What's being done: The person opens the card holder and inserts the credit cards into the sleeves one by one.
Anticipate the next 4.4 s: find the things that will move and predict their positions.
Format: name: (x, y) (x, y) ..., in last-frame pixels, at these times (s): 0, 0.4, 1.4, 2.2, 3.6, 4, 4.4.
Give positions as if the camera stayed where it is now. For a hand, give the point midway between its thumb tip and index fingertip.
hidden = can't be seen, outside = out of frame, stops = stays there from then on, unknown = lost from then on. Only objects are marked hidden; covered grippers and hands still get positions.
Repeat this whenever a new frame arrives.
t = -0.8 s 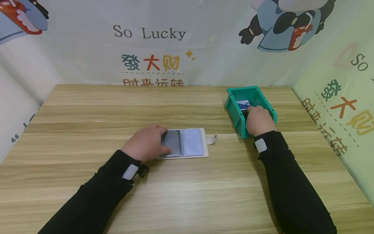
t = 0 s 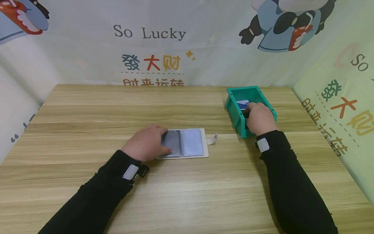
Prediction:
black VIP credit card: (246, 114) (247, 116) (248, 117) (247, 115) (212, 122) (206, 135) (199, 136)
right hand: (239, 114) (239, 115) (240, 114) (240, 108) (207, 112) (199, 122) (193, 126)

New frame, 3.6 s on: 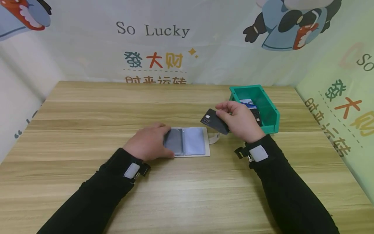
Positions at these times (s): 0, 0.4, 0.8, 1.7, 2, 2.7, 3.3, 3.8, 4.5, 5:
black VIP credit card: (215, 122) (209, 134) (203, 136) (193, 141) (191, 143) (186, 144) (185, 142) (182, 141) (179, 141) (176, 141)
right hand: (210, 110) (202, 120) (195, 125) (185, 129) (184, 130) (179, 135) (183, 143) (178, 142) (176, 138) (174, 137)

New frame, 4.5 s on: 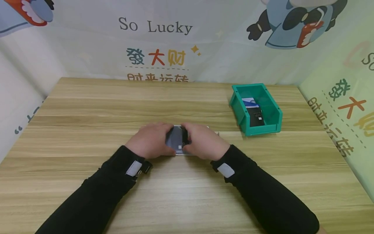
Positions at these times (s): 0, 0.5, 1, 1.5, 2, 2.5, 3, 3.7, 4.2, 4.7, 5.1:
black VIP credit card: (255, 117) (255, 117) (255, 117) (255, 117) (253, 113) (251, 112) (250, 111) (252, 112) (257, 102) (232, 104) (206, 114)
left hand: (172, 139) (172, 139) (172, 138) (173, 134) (174, 133) (174, 134) (174, 134) (174, 134) (174, 133) (175, 129) (178, 122)
right hand: (178, 136) (176, 135) (189, 121) (240, 103) (245, 112) (243, 111) (244, 112) (246, 112) (254, 102) (231, 101) (209, 113)

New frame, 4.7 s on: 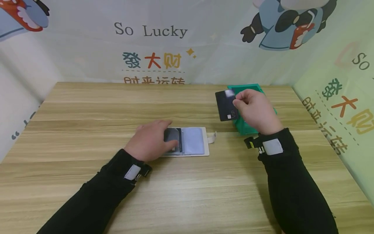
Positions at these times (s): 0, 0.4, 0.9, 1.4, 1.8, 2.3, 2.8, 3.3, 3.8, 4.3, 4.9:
black VIP credit card: (227, 105) (202, 116) (190, 120) (189, 127) (185, 122) (177, 126) (175, 138) (176, 138) (176, 138) (179, 139) (187, 139)
left hand: (171, 131) (175, 124) (180, 123) (178, 124) (171, 116) (165, 118) (168, 125) (170, 126) (171, 126) (174, 126) (178, 128)
right hand: (227, 103) (205, 114) (193, 120) (192, 119) (193, 121) (193, 121) (195, 139) stops

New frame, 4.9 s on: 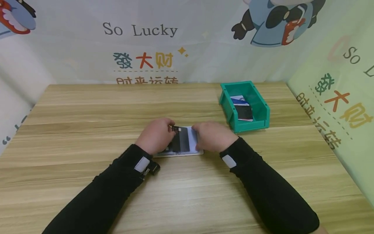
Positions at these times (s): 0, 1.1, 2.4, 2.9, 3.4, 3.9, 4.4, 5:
left hand: (172, 127) (177, 131) (163, 136) (162, 135) (157, 128) (162, 136) stops
right hand: (189, 137) (189, 133) (178, 122) (172, 130) (170, 141) (186, 125) (234, 107) (233, 108)

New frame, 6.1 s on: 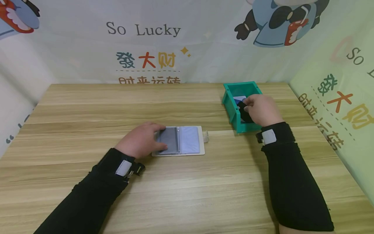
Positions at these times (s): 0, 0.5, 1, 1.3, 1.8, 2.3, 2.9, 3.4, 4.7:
black VIP credit card: (244, 111) (248, 102) (232, 94) (204, 112) (187, 133) (186, 138) (182, 142) (177, 139) (168, 139)
right hand: (236, 107) (244, 93) (228, 91) (201, 108) (184, 124) (183, 127) (177, 125) (176, 124) (171, 132)

